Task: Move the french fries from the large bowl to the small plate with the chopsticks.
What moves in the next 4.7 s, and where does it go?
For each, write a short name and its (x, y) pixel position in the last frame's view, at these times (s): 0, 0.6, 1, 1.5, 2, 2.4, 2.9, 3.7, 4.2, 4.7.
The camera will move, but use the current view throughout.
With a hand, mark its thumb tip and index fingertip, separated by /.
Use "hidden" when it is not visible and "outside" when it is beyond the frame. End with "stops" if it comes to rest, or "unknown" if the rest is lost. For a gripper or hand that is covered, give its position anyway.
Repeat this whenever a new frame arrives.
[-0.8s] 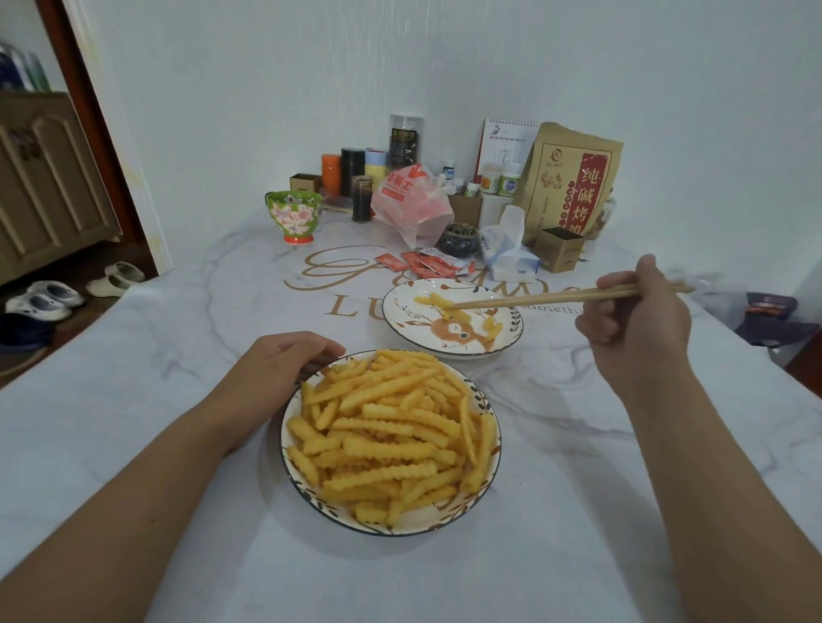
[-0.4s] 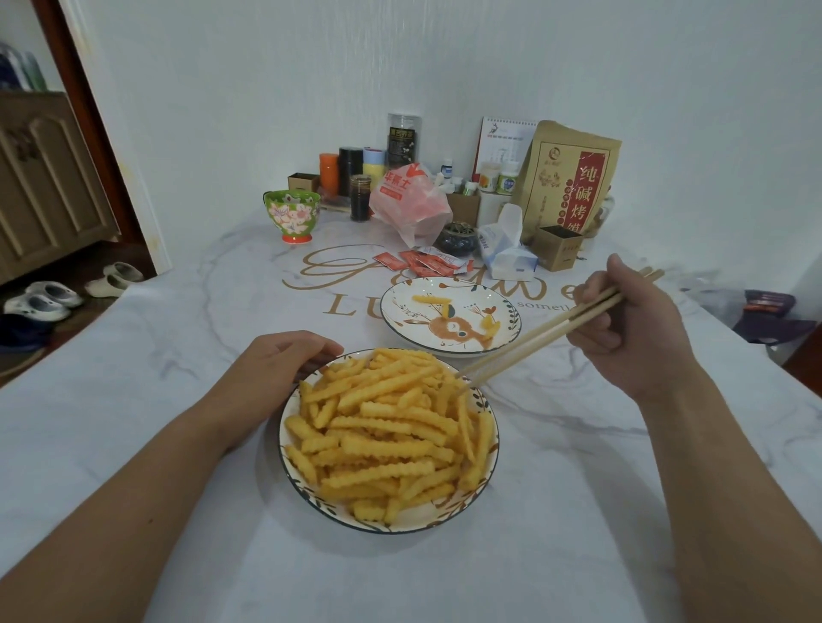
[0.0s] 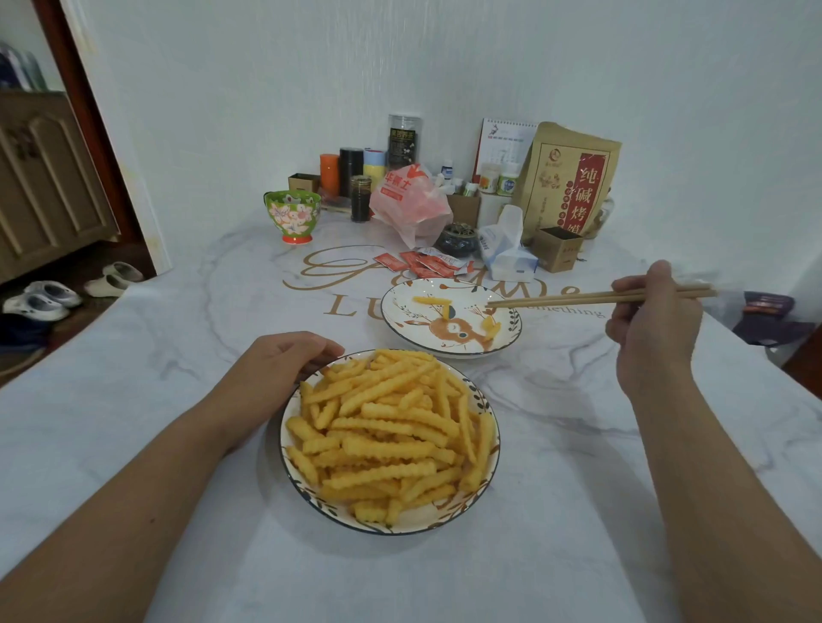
pair of wooden chopsticks: (601, 298) (498, 309) (571, 283) (546, 292) (556, 303) (564, 293) (477, 345) (487, 301) (555, 291) (532, 300)
crinkle-cut french fry: (446, 312) (447, 312) (444, 295) (386, 420) stops
small yellow french fry: (488, 325) (488, 325) (488, 325) (488, 325) (487, 324) (458, 305) (351, 416) hidden hidden hidden
right hand: (656, 264)/(617, 288) (518, 277)/(495, 303) (633, 250)/(615, 273) (599, 253)/(584, 277) (578, 262)/(551, 288) (611, 256)/(570, 283) (531, 265)/(511, 309) (510, 282)/(490, 298) (626, 255)/(579, 282) (593, 251)/(560, 284)

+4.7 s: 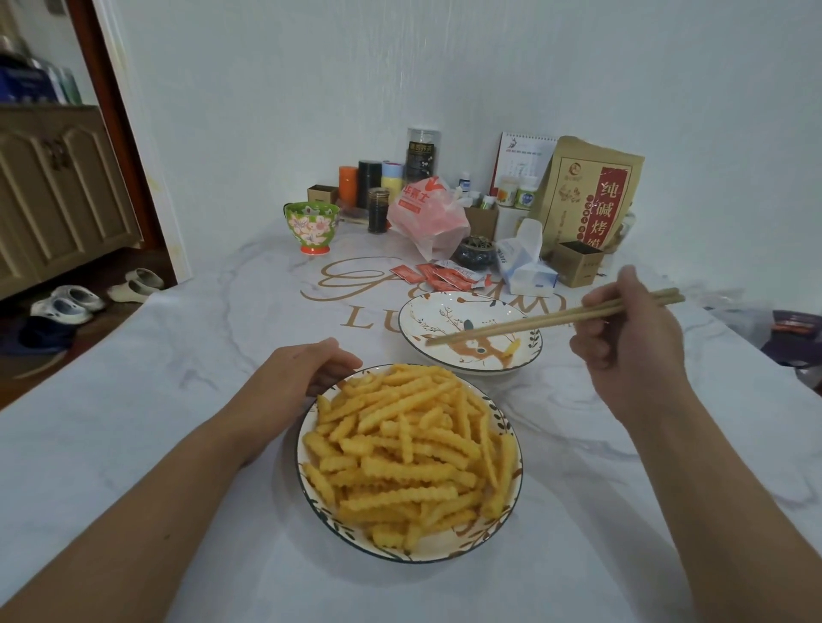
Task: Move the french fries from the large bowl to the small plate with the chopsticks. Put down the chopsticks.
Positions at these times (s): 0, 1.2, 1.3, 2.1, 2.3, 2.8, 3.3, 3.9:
pair of wooden chopsticks: (557, 319) (587, 310) (572, 312) (521, 316) (510, 306) (645, 510) (637, 509) (645, 517)
thin yellow french fry: (511, 349) (459, 313) (440, 326) hidden hidden hidden hidden hidden
left hand: (328, 338)/(362, 366) (330, 339)/(362, 367) (329, 338)/(362, 367) (326, 340)/(356, 369) (316, 339)/(340, 368) (281, 422)/(314, 424) (253, 421)/(290, 413) (243, 427)/(280, 416)
right hand: (621, 269)/(588, 303) (648, 283)/(614, 302) (634, 277)/(612, 300) (558, 313)/(540, 310) (535, 300)/(522, 301) (651, 573)/(633, 526) (620, 604)/(627, 547) (625, 594)/(640, 559)

